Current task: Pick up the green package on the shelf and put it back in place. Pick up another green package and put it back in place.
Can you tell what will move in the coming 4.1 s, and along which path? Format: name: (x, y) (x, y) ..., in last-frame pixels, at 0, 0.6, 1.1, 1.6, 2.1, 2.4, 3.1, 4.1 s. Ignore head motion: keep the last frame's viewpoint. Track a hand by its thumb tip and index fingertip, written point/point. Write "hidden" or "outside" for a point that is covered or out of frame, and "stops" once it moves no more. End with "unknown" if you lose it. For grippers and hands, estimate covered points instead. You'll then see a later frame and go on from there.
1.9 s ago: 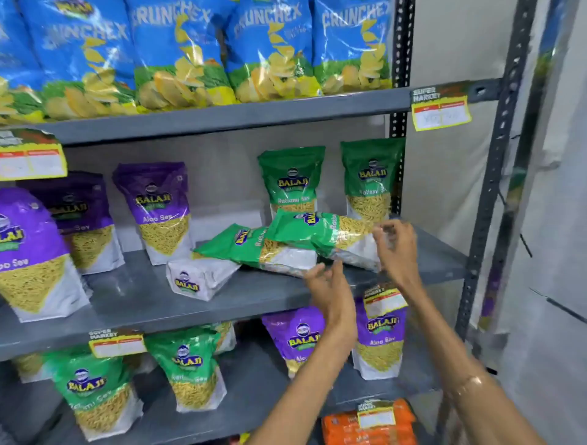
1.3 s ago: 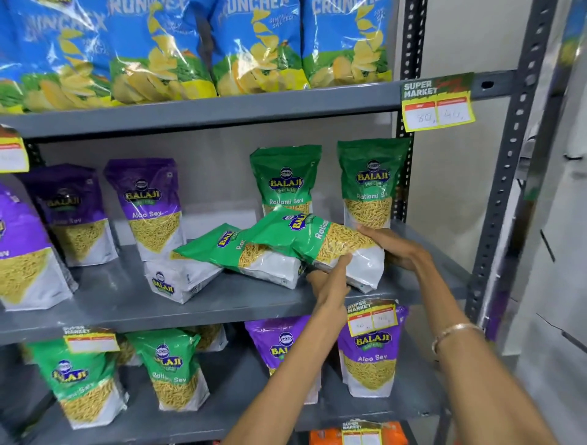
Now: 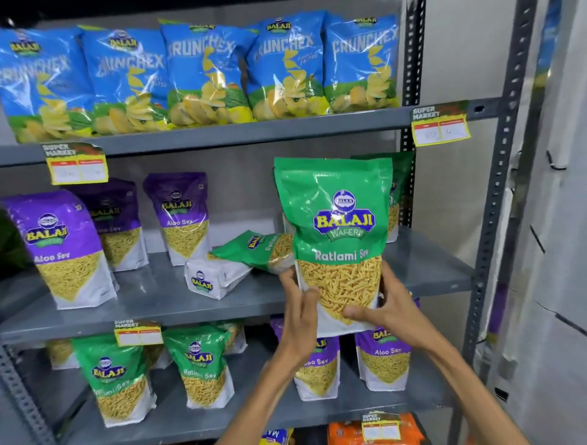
green Balaji Ratlami Sev pouch: (337, 240) (400, 210) stops
green Balaji Ratlami Sev pouch: (260, 251) (260, 251) (260, 251) (274, 255) (282, 244) (286, 240) (301, 233) (312, 218)
left hand: (318, 287)/(310, 265) (400, 260)/(376, 227) (377, 253)/(359, 228) (290, 230)/(266, 271) (297, 257)/(286, 252) (284, 285)/(271, 258) (291, 291)/(258, 244) (302, 275)/(283, 243)
right hand: (342, 312)/(356, 260) (403, 251)/(413, 224) (405, 247)/(422, 224) (300, 224)/(301, 234) (310, 239)/(309, 246) (309, 267)/(319, 261) (299, 309)/(325, 256) (317, 258)/(344, 240)

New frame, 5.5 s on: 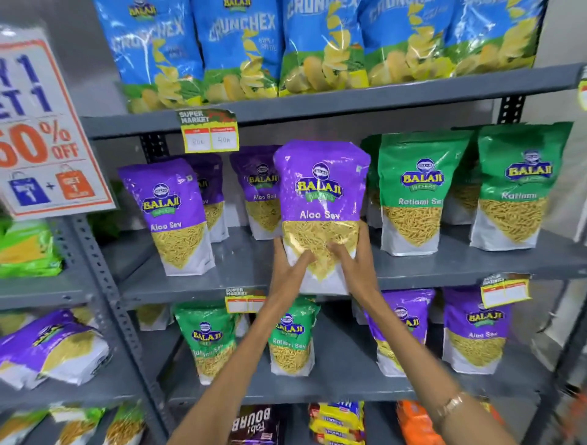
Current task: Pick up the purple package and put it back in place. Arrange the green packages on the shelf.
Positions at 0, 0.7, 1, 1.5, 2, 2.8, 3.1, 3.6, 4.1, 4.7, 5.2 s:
purple Balaji Aloo Sev pouch: (320, 217) (332, 197) (307, 224) (259, 210) stops
left hand: (313, 257)/(301, 234) (316, 270)/(287, 222) (300, 269)/(287, 242) (259, 242)/(244, 222) (256, 271)/(249, 240) (260, 258)/(229, 231) (336, 255)/(326, 241) (413, 249)/(386, 222) (408, 252)/(392, 231) (414, 248)/(377, 221) (505, 241)/(461, 213)
right hand: (332, 246)/(344, 225) (347, 258)/(378, 223) (313, 261)/(326, 231) (268, 241)/(283, 217) (267, 263)/(281, 235) (273, 264)/(299, 232) (350, 253)/(346, 254) (418, 248)/(433, 221) (421, 246)/(432, 224) (436, 243)/(451, 215) (510, 220)/(531, 205)

